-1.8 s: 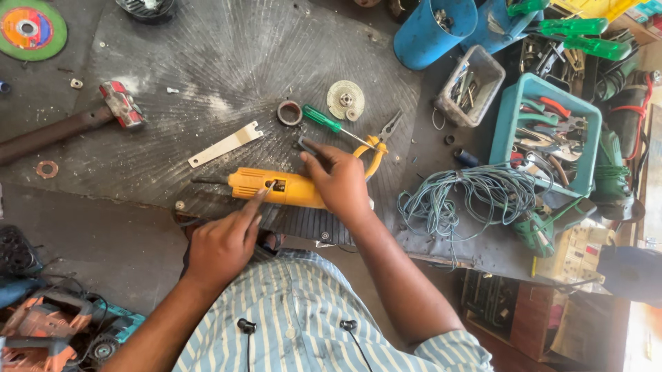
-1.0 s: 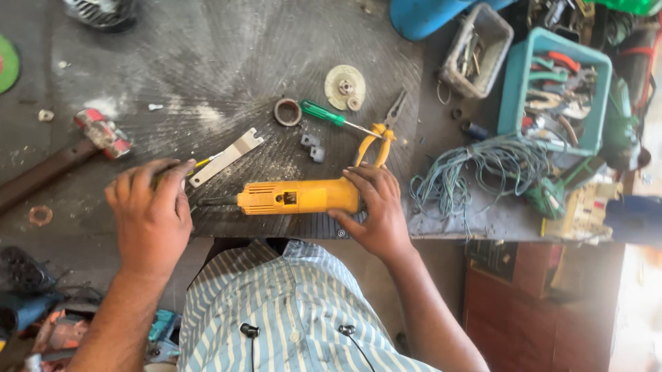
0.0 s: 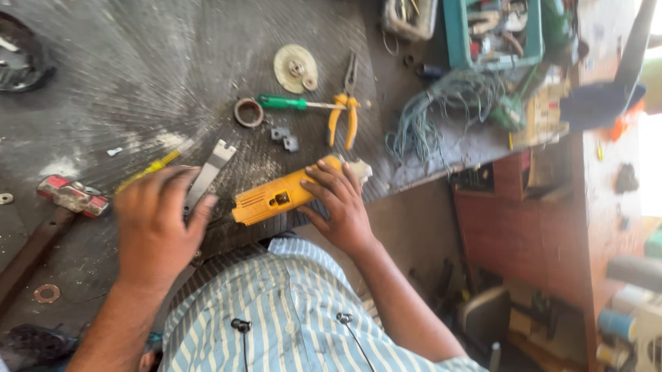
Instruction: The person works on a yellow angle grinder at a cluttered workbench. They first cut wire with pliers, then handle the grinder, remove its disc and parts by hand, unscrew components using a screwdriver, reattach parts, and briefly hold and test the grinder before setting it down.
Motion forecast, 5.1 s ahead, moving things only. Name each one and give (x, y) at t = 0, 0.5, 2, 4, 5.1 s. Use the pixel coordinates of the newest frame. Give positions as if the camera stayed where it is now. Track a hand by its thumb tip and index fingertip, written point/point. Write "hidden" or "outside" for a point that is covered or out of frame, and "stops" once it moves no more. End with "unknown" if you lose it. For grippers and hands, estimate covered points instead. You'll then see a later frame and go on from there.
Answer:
yellow angle grinder: (297, 191) (306, 194) (366, 122) (387, 112) (364, 118)
bundle of blue-green wire: (447, 116) (447, 116) (447, 116) (568, 88) (515, 113)
left hand: (221, 205)/(200, 169) (272, 245)/(247, 209) (391, 165)/(380, 156) (401, 159)/(382, 144) (382, 158)/(379, 161)
right hand: (301, 209)/(304, 183) (333, 239)/(342, 224) (475, 173)/(472, 165) outside (571, 87)/(574, 87)

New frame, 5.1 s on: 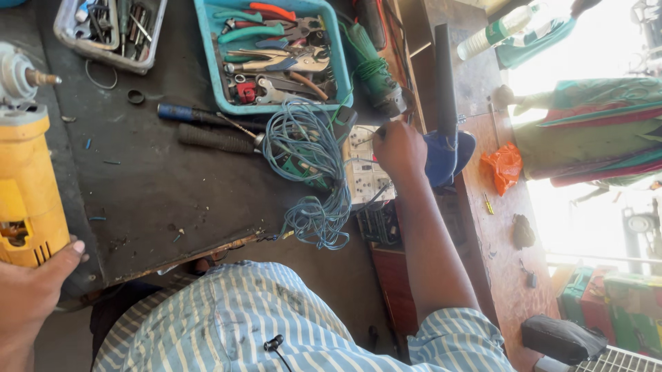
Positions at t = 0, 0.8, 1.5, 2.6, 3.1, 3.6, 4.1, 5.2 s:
yellow angle grinder: (21, 176) (27, 158) (22, 146) (39, 176) (40, 182) (30, 177) (25, 163) (27, 150)
left hand: (81, 235)/(75, 240) (83, 228)/(52, 217) (80, 219)/(42, 218) (86, 223)/(86, 232) (87, 222)/(84, 232) (87, 225)/(77, 232) (86, 228)/(40, 219) (78, 223)/(40, 222)
right hand: (376, 136)/(382, 136) (370, 132)/(374, 127) (364, 131)/(368, 124) (378, 185)/(381, 182) (373, 188)/(374, 185) (372, 195)/(374, 194) (376, 190)/(380, 185) (368, 175)/(371, 171)

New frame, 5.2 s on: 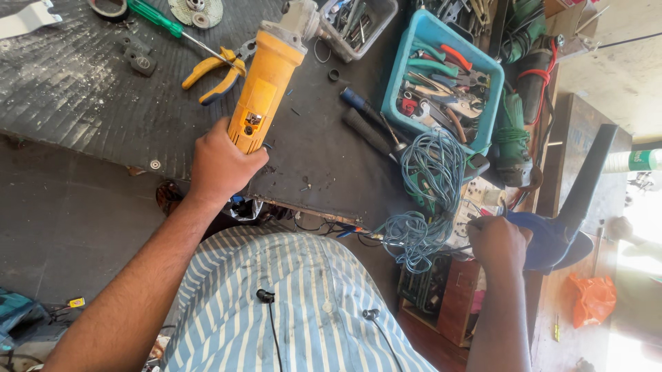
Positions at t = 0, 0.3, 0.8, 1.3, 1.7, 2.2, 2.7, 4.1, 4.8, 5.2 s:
yellow angle grinder: (266, 85) (268, 85) (273, 86) (197, 106) (172, 138) (157, 141) (155, 136) (132, 99) (156, 117) (156, 110)
left hand: (262, 147)/(242, 135) (262, 147)/(242, 133) (260, 148)/(240, 131) (154, 165)/(152, 136) (91, 170)/(111, 152) (88, 149)/(99, 150) (86, 147)/(93, 123) (61, 107)/(72, 61) (65, 130)/(66, 73) (70, 133)/(44, 95)
right hand: (471, 227)/(474, 225) (471, 226)/(473, 224) (487, 218)/(491, 214) (429, 164)/(445, 154) (331, 178)/(340, 161) (240, 214)/(248, 196) (157, 204)/(162, 177) unknown

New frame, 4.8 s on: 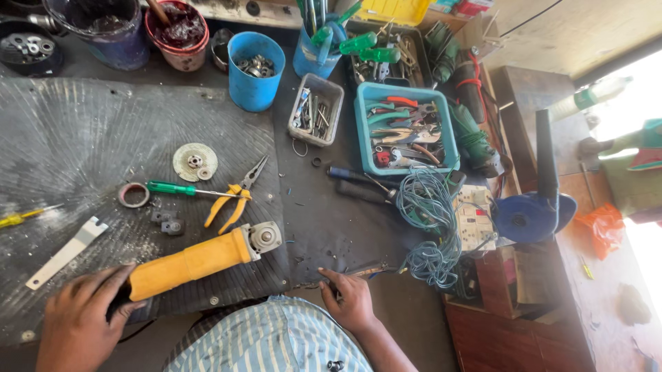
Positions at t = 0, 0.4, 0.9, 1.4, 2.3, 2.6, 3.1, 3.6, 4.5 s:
yellow angle grinder: (202, 260) (203, 258) (217, 259) (212, 261) (200, 260) (192, 265) (196, 262) stops
left hand: (142, 305)/(130, 263) (152, 309)/(127, 292) (234, 334)/(231, 318) (219, 340)/(217, 327) (160, 295)/(160, 279) (133, 295)/(135, 278) (175, 282)/(173, 262) (231, 271)/(223, 240) (232, 271)/(224, 240)
right hand: (321, 285)/(321, 270) (331, 275)/(328, 264) (281, 260)/(281, 226) (268, 262)/(268, 226) (264, 242)/(264, 232) (263, 242)/(263, 232) (266, 243)/(265, 233) (266, 249)/(270, 236) (267, 246)/(269, 237)

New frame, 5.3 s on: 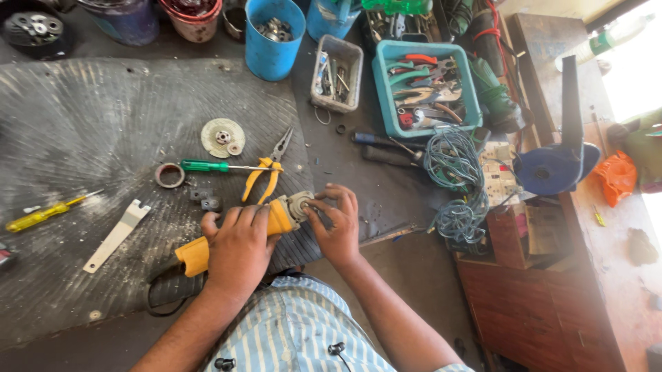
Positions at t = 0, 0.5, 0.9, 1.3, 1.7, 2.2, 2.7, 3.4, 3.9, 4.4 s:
left hand: (276, 238)/(267, 210) (276, 239)/(268, 210) (278, 238)/(268, 210) (276, 243)/(268, 212) (276, 242)/(268, 210) (277, 239)/(269, 211) (195, 234)/(182, 214) (106, 243)/(107, 235) unknown
right hand: (308, 211)/(309, 202) (308, 212)/(311, 202) (308, 212)/(311, 202) (308, 216)/(313, 205) (308, 213)/(312, 204) (308, 213)/(311, 203) (308, 218)/(315, 202) outside/(285, 360) outside (320, 370)/(324, 338)

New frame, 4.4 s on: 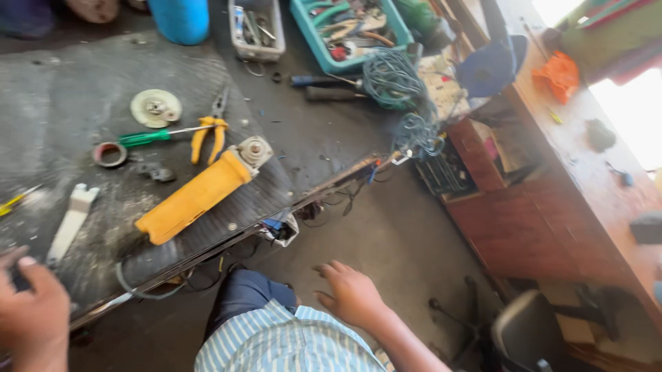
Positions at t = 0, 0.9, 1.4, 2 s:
left hand: (23, 259)/(26, 249) (24, 249)/(34, 246) (25, 246)/(37, 243) (24, 246)/(34, 238)
right hand: (316, 297)/(313, 269) (248, 269)/(222, 221) (237, 265)/(226, 225) (245, 250)/(266, 231)

